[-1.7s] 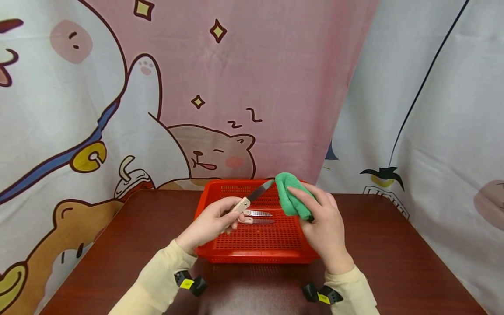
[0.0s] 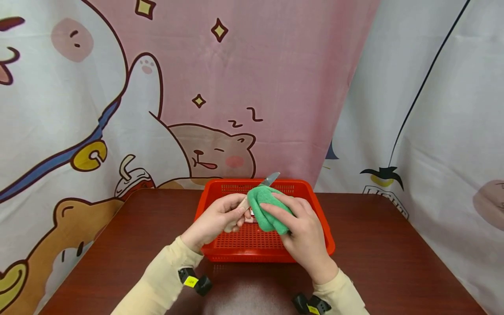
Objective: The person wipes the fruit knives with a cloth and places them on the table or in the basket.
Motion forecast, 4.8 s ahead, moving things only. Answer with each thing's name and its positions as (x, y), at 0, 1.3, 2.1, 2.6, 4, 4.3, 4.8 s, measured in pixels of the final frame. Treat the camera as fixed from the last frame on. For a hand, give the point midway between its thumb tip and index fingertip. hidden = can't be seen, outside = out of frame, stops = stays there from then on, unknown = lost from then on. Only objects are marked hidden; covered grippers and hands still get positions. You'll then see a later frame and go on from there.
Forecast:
fruit knife with cream handle: (250, 196) (254, 202) (249, 202) (241, 198) (261, 190) (262, 190) (252, 202)
green cloth: (269, 208) (284, 197) (299, 194) (303, 195) (264, 213) (265, 213) (270, 208)
left hand: (256, 210) (255, 218) (252, 216) (245, 210) (257, 210) (256, 213) (256, 217)
right hand: (276, 214) (296, 202) (308, 198) (312, 201) (273, 218) (273, 218) (281, 213)

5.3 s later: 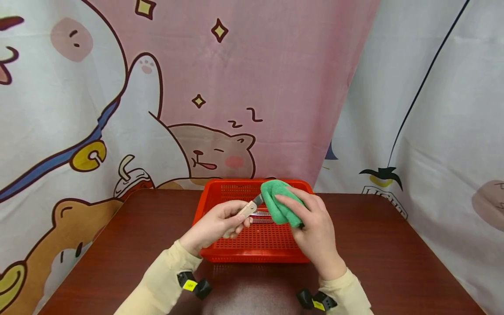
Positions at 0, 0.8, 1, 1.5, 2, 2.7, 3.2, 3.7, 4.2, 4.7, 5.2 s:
fruit knife with cream handle: (255, 203) (252, 204) (251, 203) (247, 199) (246, 193) (251, 195) (255, 196) (254, 196) (250, 195) (251, 196) (255, 196)
green cloth: (281, 202) (300, 196) (301, 196) (300, 196) (290, 200) (268, 207) (281, 202) (294, 198) (305, 195) (296, 199) (273, 208)
left hand: (256, 220) (253, 220) (253, 216) (249, 207) (241, 198) (251, 196) (250, 196) (248, 196) (244, 195) (248, 196) (254, 197)
right hand: (293, 207) (310, 202) (311, 202) (311, 202) (301, 206) (275, 211) (289, 207) (304, 204) (314, 201) (305, 204) (282, 213)

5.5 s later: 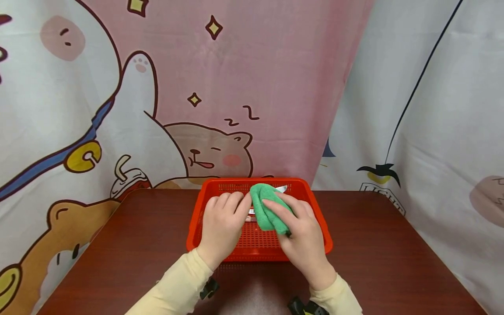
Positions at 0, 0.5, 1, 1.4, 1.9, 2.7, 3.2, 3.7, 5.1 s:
green cloth: (270, 207) (276, 204) (286, 199) (295, 197) (303, 193) (285, 201) (272, 207) (274, 207) (343, 211)
right hand: (276, 213) (284, 210) (296, 205) (305, 202) (312, 199) (295, 207) (281, 213) (281, 212) (350, 216)

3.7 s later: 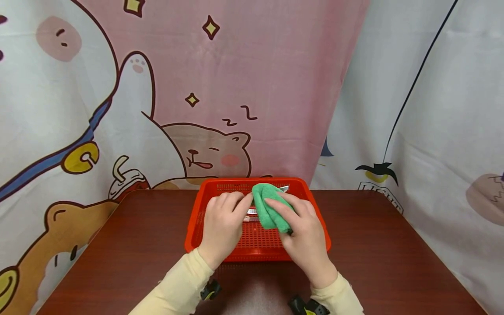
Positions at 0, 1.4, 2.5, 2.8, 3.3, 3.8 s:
fruit knife with cream handle: (254, 197) (255, 194) (252, 208) (250, 215) (250, 222) (246, 226)
green cloth: (272, 207) (341, 210) (349, 225) (347, 226) (347, 226) (339, 225)
left hand: (251, 200) (252, 195) (251, 208) (250, 215) (251, 222) (251, 210)
right hand: (279, 212) (348, 216) (360, 230) (358, 231) (358, 231) (349, 227)

